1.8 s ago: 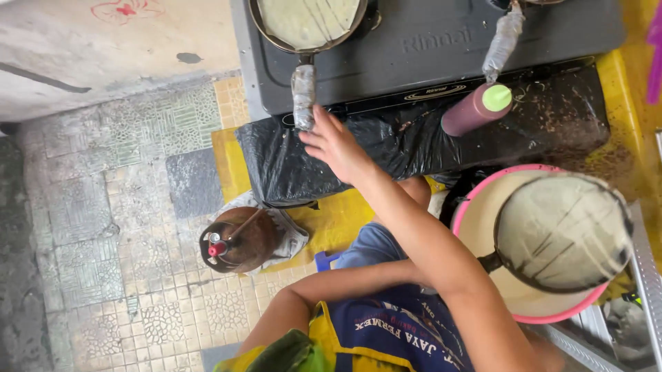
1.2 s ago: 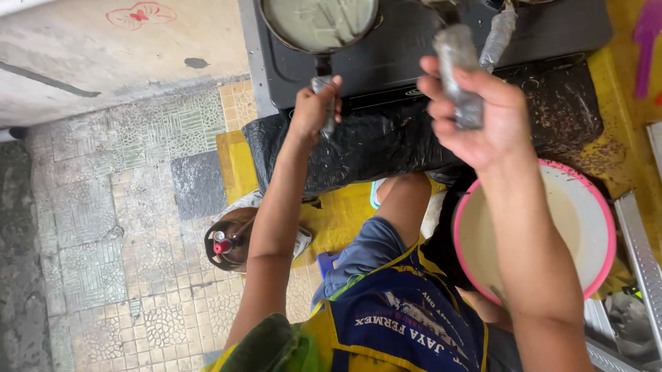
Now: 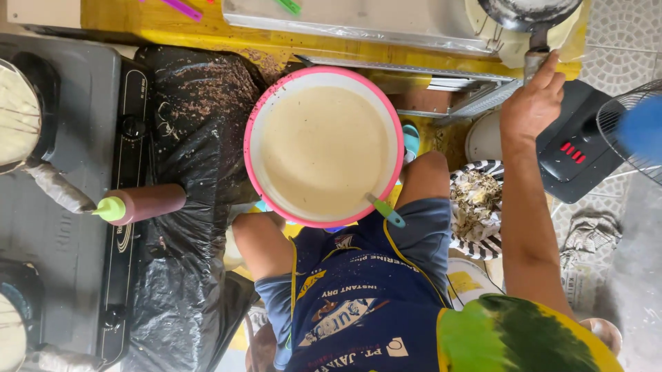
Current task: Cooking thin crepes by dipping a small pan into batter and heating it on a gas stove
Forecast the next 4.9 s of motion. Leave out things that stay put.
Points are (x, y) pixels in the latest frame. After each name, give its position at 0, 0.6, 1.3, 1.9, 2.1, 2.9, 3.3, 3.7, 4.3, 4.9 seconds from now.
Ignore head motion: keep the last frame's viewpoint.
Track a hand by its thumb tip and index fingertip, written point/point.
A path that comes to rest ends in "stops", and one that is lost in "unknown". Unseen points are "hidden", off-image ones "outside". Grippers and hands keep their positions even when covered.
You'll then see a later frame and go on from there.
small black frying pan with wrapped handle: (530, 8) (130, 209) (211, 246) (309, 206) (283, 203) (193, 216) (296, 181) (297, 184) (285, 174) (255, 174)
ladle with green handle: (382, 208) (382, 208) (382, 208) (382, 208) (382, 208) (382, 208) (382, 208) (386, 210) (406, 166) (321, 175)
chocolate sauce squeeze bottle with green cap: (143, 203) (192, 206) (265, 210) (386, 213) (378, 229) (153, 199) stops
right hand: (531, 92)/(559, 53) (267, 256)/(264, 252) (233, 243)/(236, 191) (349, 235)/(374, 195) (340, 247)/(361, 205) (230, 181)/(227, 171) (512, 212)/(513, 186) (381, 213)/(398, 185) (466, 181)/(454, 156) (403, 202)/(373, 183)

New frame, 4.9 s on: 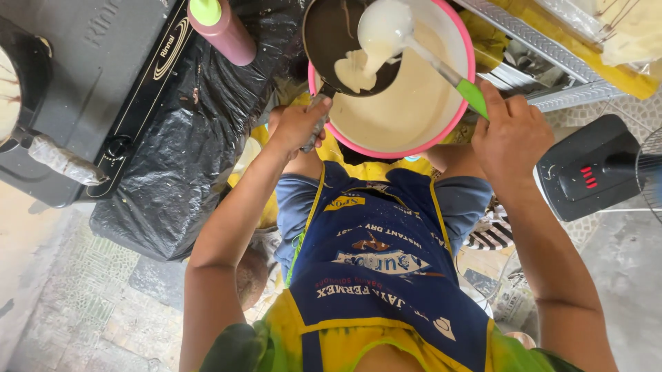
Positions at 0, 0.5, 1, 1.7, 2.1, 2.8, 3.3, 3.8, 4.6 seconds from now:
small black frying pan with wrapped handle: (352, 43) (362, 44) (404, 89) (443, 81) (453, 83) (389, 58) (410, 76) (396, 57) outside
ladle with green handle: (432, 60) (431, 58) (452, 84) (497, 77) (469, 78) (477, 103) (427, 142) (418, 143) (436, 153)
left hand: (331, 101)/(325, 126) (355, 132)/(361, 144) (376, 126)/(366, 141) (394, 161)/(388, 171) (399, 165)/(394, 176) (342, 133)/(323, 130) (332, 123)/(325, 117) (347, 130)/(336, 131) outside
right hand: (493, 118)/(484, 83) (503, 132)/(488, 91) (488, 141)/(492, 114) (530, 153)/(540, 111) (520, 147)/(523, 108) (505, 150)/(512, 130) (451, 161)/(449, 148) (401, 147)/(412, 130) outside

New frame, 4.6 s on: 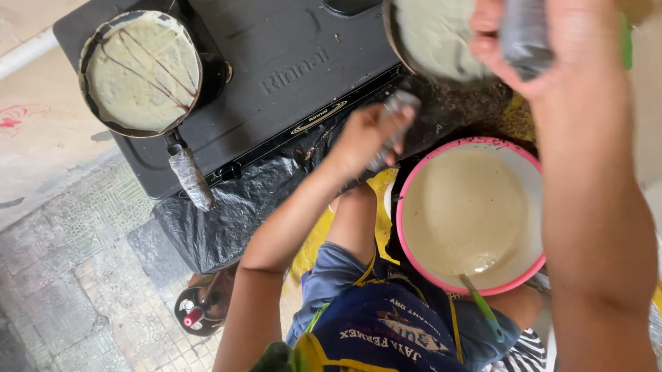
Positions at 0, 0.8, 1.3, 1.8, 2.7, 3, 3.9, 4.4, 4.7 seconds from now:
small black frying pan with wrapped handle: (445, 29) (387, 111) stops
small black frying pan with wrapped handle: (525, 31) outside outside (505, 120) (484, 270) (507, 287) (238, 156) (457, 219) (468, 222)
ladle with green handle: (479, 301) (479, 301) (479, 301) (479, 301) (479, 301) (479, 301) (479, 301) (484, 293) (545, 287)
chocolate sauce squeeze bottle with green cap: (375, 131) (375, 131) (375, 131) (428, 195) (539, 330) outside (376, 128) (368, 126) (368, 126)
left hand: (410, 114)/(407, 125) (317, 34)/(305, 54) (375, 208)/(373, 229) (482, 295)/(478, 256) (413, 306)/(395, 313) (432, 320)/(413, 324) (314, 282)/(309, 285) (389, 268)/(369, 261) (392, 251)/(372, 244)
right hand: outside outside (645, 347)/outside (508, 245)/(490, 245) (499, 319)/(542, 303) (503, 350)/(544, 358) (363, 143)/(392, 115) (494, 313)/(494, 315) (574, 337)/(579, 321)

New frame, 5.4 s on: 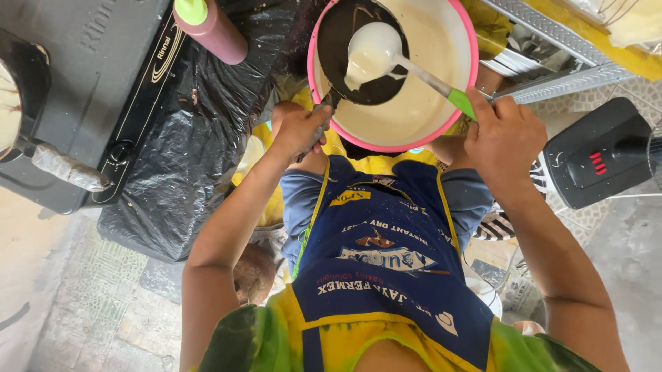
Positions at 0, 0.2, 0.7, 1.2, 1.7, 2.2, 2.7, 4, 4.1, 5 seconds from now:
small black frying pan with wrapped handle: (8, 105) (8, 105) (8, 105) (8, 105) (8, 105) (8, 105) (8, 105) outside outside outside
small black frying pan with wrapped handle: (362, 52) (335, 36) (356, 30) (409, 84) (450, 73) (465, 74) (429, 60) (215, 9) outside outside
ladle with green handle: (422, 74) (432, 45) (425, 65) (441, 84) (480, 76) (470, 71) (442, 122) hidden hidden (437, 152)
left hand: (329, 107)/(324, 131) (315, 101)/(316, 127) (356, 124)/(360, 139) (374, 129)/(363, 143) (386, 154)/(374, 162) (391, 156)/(385, 167) (337, 130)/(318, 137) (231, 127)/(242, 130) (203, 131)/(216, 135) (218, 169)/(203, 176)
right hand: (489, 120)/(471, 90) (490, 101)/(478, 66) (501, 133)/(481, 96) (479, 134)/(482, 107) (527, 148)/(530, 113) (509, 132)/(513, 109) (466, 151)/(462, 134) outside outside (588, 119)/(605, 100)

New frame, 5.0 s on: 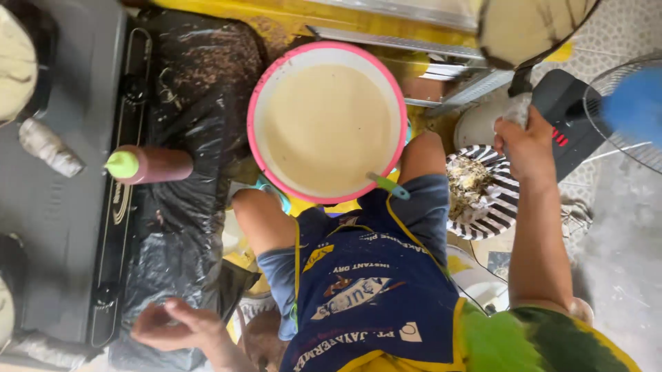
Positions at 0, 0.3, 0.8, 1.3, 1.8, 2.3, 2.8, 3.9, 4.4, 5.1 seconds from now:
small black frying pan with wrapped handle: (533, 23) outside outside outside (109, 288) (276, 223) (30, 282) (221, 228) (214, 234) (199, 205)
ladle with green handle: (385, 184) (385, 184) (385, 184) (385, 184) (385, 184) (385, 184) (385, 184) (388, 135) (355, 150) (310, 138)
chocolate sauce squeeze bottle with green cap: (151, 164) (151, 164) (151, 164) (151, 164) (303, 174) (410, 196) (282, 137) (143, 187) stops
left hand: (162, 306)/(157, 310) (278, 230)/(259, 225) (340, 188)/(308, 156) (183, 349)/(174, 352) (268, 275)/(270, 293) (336, 240)/(331, 253) (246, 265)/(249, 269) (281, 224)/(271, 234) (273, 197)/(270, 221) (292, 210)/(307, 219)
right hand: (499, 125)/(509, 102) (509, 99)/(544, 64) (426, 79)/(418, 82) (160, 204)/(155, 137) (268, 202)/(276, 147) (380, 216)/(401, 178) (266, 158)/(265, 108) (431, 144)/(426, 141) (426, 165)/(410, 139) (399, 166)/(370, 145)

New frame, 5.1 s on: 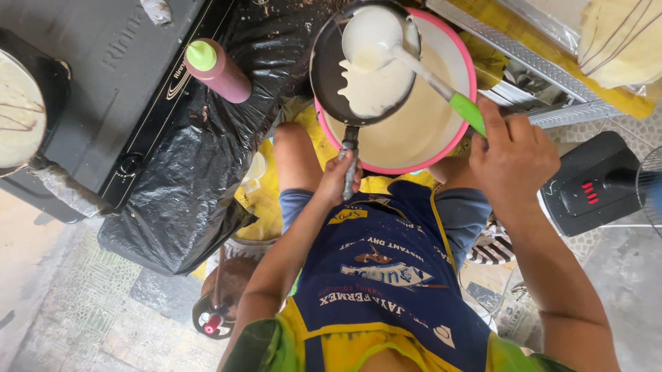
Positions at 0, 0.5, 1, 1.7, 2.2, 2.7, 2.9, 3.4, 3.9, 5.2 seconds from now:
small black frying pan with wrapped handle: (364, 62) (397, 103) (424, 96) (434, 97) (410, 86) (405, 97) (404, 79) (366, 55) outside outside
small black frying pan with wrapped handle: (156, 9) (156, 9) (156, 9) (156, 9) (156, 9) (156, 9) (156, 9) outside outside hidden
ladle with green handle: (426, 74) (438, 101) (484, 109) (481, 97) (452, 134) (423, 159) (420, 165) (427, 171) stops
left hand: (351, 151)/(358, 166) (369, 135)/(361, 156) (378, 168)/(366, 178) (385, 172)/(375, 184) (334, 159)/(319, 156) (341, 150)/(327, 150) (347, 151)/(333, 147) (355, 138)/(352, 154) outside (394, 88)/(395, 85)
right hand: (496, 135)/(482, 102) (478, 154)/(482, 131) (511, 171)/(522, 148) (512, 161)/(526, 136) (482, 169)/(482, 154) (440, 177)/(435, 164) (425, 178)/(429, 161) outside outside outside

